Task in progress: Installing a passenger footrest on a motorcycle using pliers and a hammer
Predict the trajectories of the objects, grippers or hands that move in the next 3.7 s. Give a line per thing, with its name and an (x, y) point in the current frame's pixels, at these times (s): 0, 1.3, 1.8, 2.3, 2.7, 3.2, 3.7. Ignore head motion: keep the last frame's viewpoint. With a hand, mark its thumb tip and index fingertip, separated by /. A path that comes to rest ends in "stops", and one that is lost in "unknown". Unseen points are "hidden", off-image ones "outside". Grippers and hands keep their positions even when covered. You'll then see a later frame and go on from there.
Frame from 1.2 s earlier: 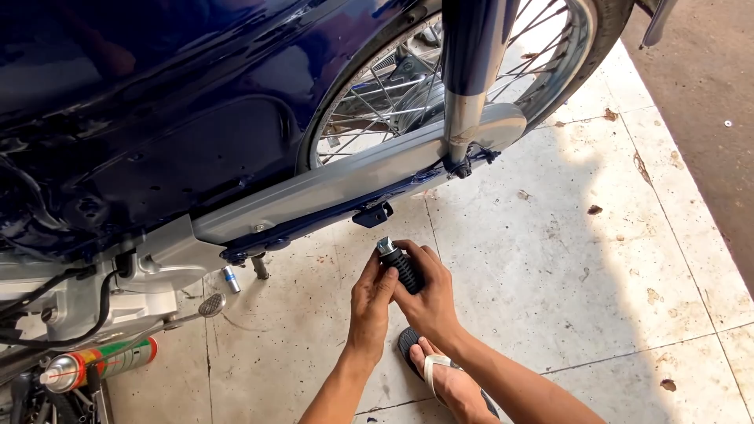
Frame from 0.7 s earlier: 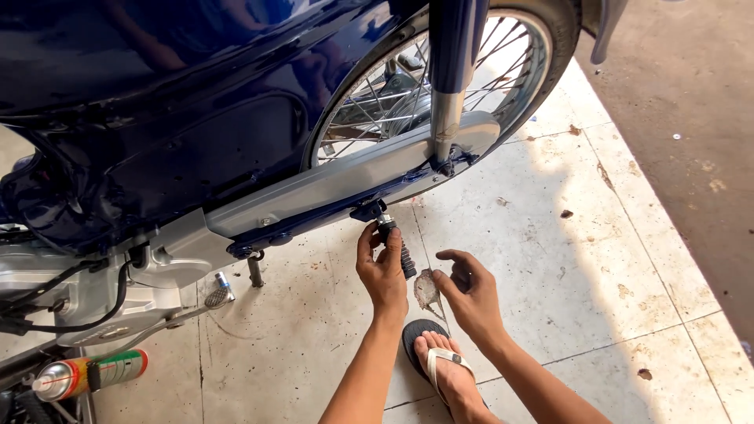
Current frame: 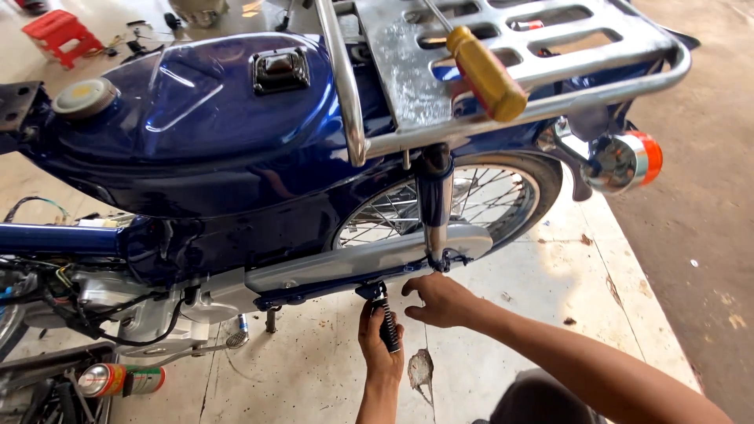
black ribbed rubber footrest peg: (388, 326) (378, 296) (386, 291) (385, 268) (354, 268) (332, 245) (328, 236)
left hand: (381, 312)/(377, 295) (373, 282)/(371, 273) (384, 276)/(378, 270) (384, 257)/(382, 243) (350, 261)/(331, 247) (331, 241)/(319, 232) (338, 229)/(319, 219)
right hand: (414, 313)/(409, 294) (384, 265)/(374, 256) (395, 262)/(381, 253) (401, 242)/(390, 233) (369, 242)/(358, 232) (343, 223)/(329, 214) (343, 212)/(330, 204)

